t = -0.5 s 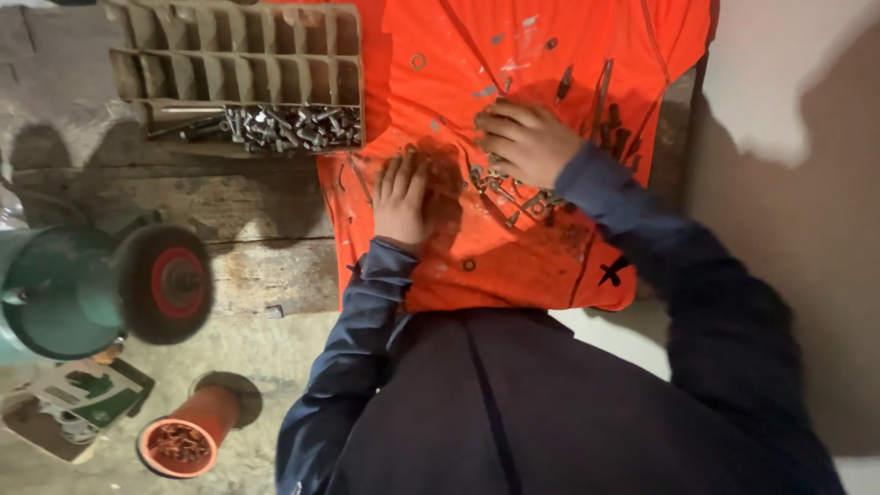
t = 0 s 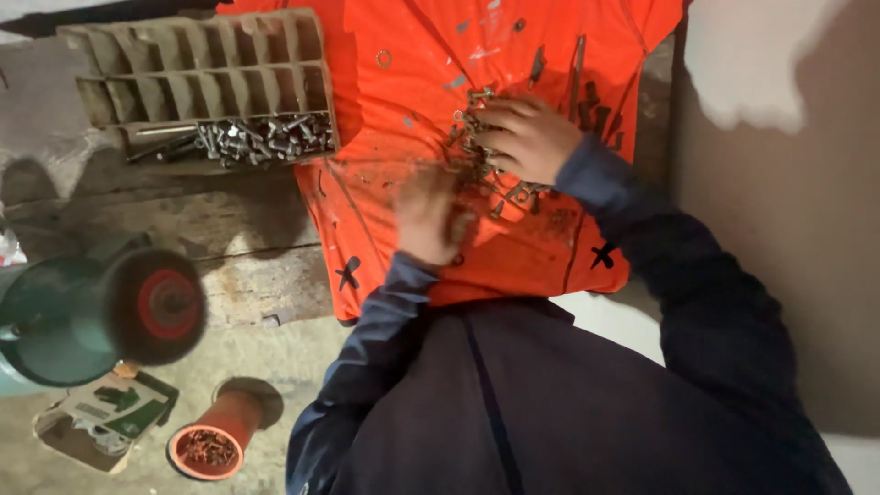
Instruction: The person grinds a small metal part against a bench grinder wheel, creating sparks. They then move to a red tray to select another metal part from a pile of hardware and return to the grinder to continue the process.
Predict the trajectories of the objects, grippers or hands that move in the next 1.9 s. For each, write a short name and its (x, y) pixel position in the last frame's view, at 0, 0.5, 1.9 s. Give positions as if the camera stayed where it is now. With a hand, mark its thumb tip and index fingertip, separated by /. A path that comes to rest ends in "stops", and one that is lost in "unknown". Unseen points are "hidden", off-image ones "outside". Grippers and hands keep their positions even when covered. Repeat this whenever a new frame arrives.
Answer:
pile of rusty screws and bolts: (485, 148) (498, 121) (485, 107)
left hand: (470, 216)/(452, 170) (514, 213)/(501, 164) (423, 270)/(421, 242)
right hand: (496, 160)/(474, 136) (517, 161)/(500, 141) (509, 121)/(518, 112)

